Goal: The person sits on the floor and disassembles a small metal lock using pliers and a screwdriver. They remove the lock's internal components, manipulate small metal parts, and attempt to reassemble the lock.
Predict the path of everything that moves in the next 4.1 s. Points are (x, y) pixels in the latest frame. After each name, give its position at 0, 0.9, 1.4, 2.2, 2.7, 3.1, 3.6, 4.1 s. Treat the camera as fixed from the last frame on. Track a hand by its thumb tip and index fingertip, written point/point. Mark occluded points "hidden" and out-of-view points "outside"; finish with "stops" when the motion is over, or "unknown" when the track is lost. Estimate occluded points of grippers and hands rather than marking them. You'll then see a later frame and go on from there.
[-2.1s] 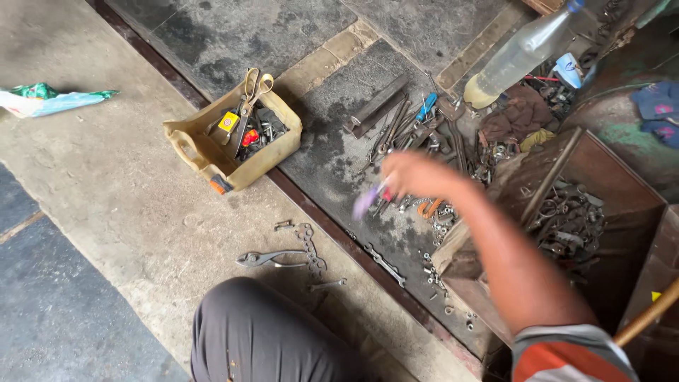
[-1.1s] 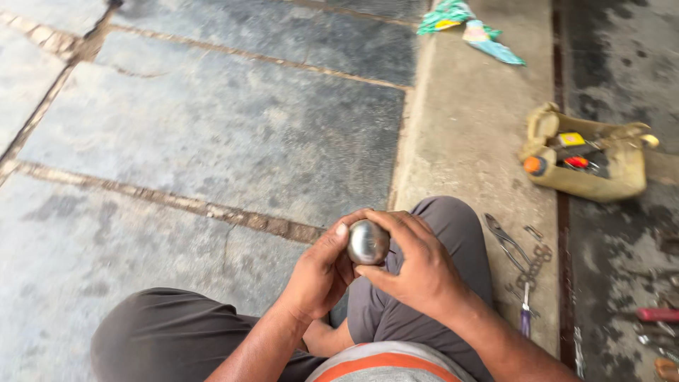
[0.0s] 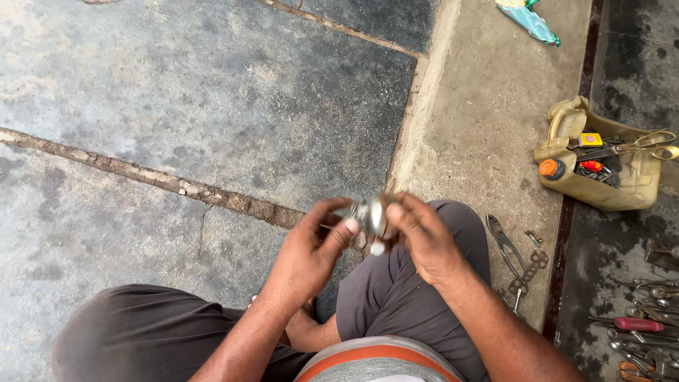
round metal lock body with lever: (368, 220) (297, 200) (320, 211) (330, 208) (369, 202) (370, 198) (369, 202) (374, 214)
shiny metal dome cap: (380, 216) (299, 194) (323, 201) (335, 204) (356, 208) (373, 212) (372, 216) (384, 223)
left hand: (355, 226)/(347, 203) (275, 178)/(285, 177) (294, 187)/(325, 197) (308, 187)/(326, 184) (326, 208)/(333, 187) (353, 220)/(351, 186) (348, 209)/(345, 188) (361, 221)/(353, 203)
right hand: (395, 215)/(387, 202) (433, 235)/(442, 244) (460, 169)/(475, 127) (358, 224)/(354, 170) (387, 227)/(374, 176) (401, 190)/(367, 197) (403, 188)/(363, 207) (402, 186)/(370, 219)

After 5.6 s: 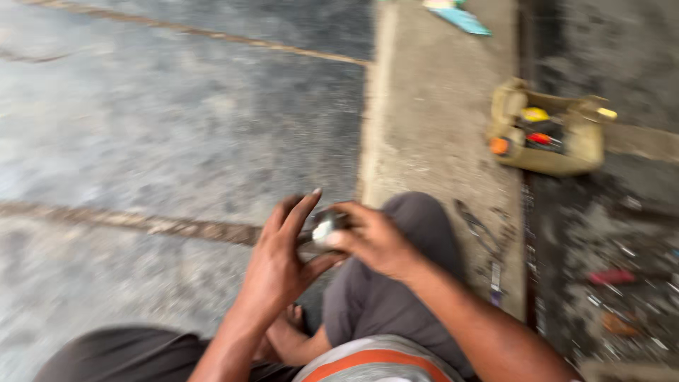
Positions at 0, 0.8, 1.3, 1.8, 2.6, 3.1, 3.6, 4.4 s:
round metal lock body with lever: (325, 231) (294, 222) (330, 231) (334, 236) (337, 236) (342, 243) (335, 241) (349, 298)
shiny metal dome cap: (329, 228) (292, 217) (328, 228) (334, 232) (340, 234) (346, 240) (339, 240) (353, 297)
small steel wrench: hidden (466, 268) (473, 262) (480, 256) (367, 269) (362, 246) (352, 244) (363, 280)
left hand: (340, 260)/(313, 193) (311, 219)/(294, 201) (353, 256)/(327, 206) (365, 255)/(333, 207) (359, 252)/(333, 205) (364, 254)/(342, 210) (348, 252)/(335, 213) (344, 320)/(347, 287)
right hand: (330, 234)/(322, 209) (477, 272)/(480, 264) (467, 275)/(474, 266) (477, 256)/(485, 250) (361, 253)/(357, 252) (360, 249)/(364, 256) (354, 246)/(360, 240) (361, 293)/(359, 261)

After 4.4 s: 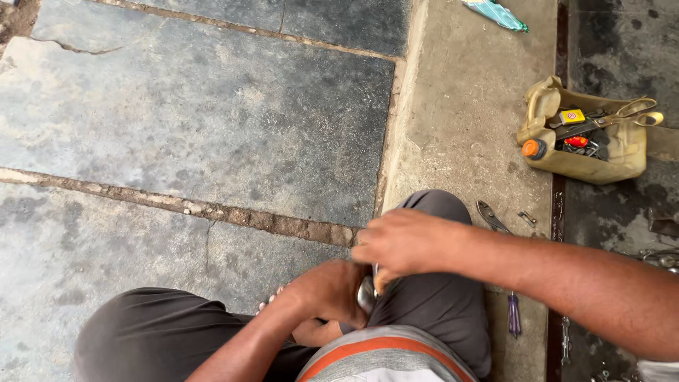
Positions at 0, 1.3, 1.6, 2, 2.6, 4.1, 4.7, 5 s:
round metal lock body with lever: (364, 295) (340, 230) (339, 230) (336, 226) (345, 231) (344, 226) (347, 223) (351, 225)
shiny metal dome cap: (367, 294) (339, 231) (337, 230) (333, 229) (335, 238) (473, 153) (482, 183) (480, 180)
small steel wrench: (376, 276) (374, 215) (365, 220) (359, 217) (362, 228) hidden hidden hidden
left hand: (359, 315)/(362, 284) (370, 260)/(336, 202) (368, 259)/(335, 204) (368, 254)/(334, 203) (372, 259)/(340, 210) (375, 262)/(345, 199) (363, 250)/(358, 195) (363, 254)/(356, 191)
right hand: (374, 289)/(371, 258) (365, 227)/(365, 218) (359, 224)/(361, 219) (353, 221)/(363, 214) (357, 222)/(367, 221) (486, 134)/(457, 142) (500, 172)/(505, 172) (483, 159)/(488, 151)

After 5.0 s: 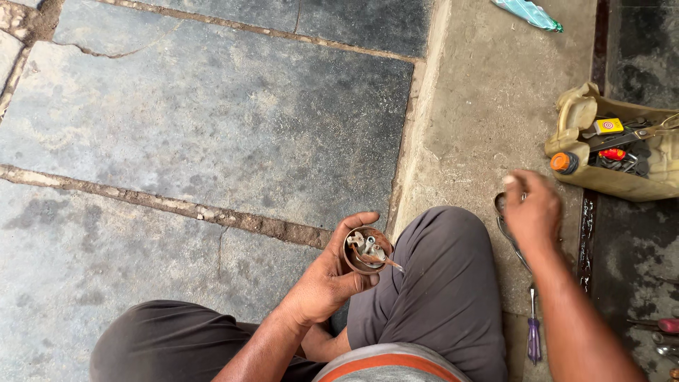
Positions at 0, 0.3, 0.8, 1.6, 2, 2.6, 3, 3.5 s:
round metal lock body with lever: (367, 250) (361, 251) (362, 257) (370, 264) (370, 269) (374, 267) (368, 266) (383, 277)
left hand: (379, 282)/(373, 215) (380, 276)/(373, 228) (389, 281)/(381, 250) (394, 284)/(380, 255) (394, 291)/(385, 267) (391, 279)/(377, 259) (394, 285)/(383, 258) (380, 282)/(376, 259)
right hand: (509, 182)/(513, 173) (380, 282)/(383, 228) (392, 289)/(389, 237) (391, 321)/(377, 239) (385, 310)/(383, 241) (387, 290)/(384, 237) (389, 298)/(387, 240) (393, 271)/(388, 258)

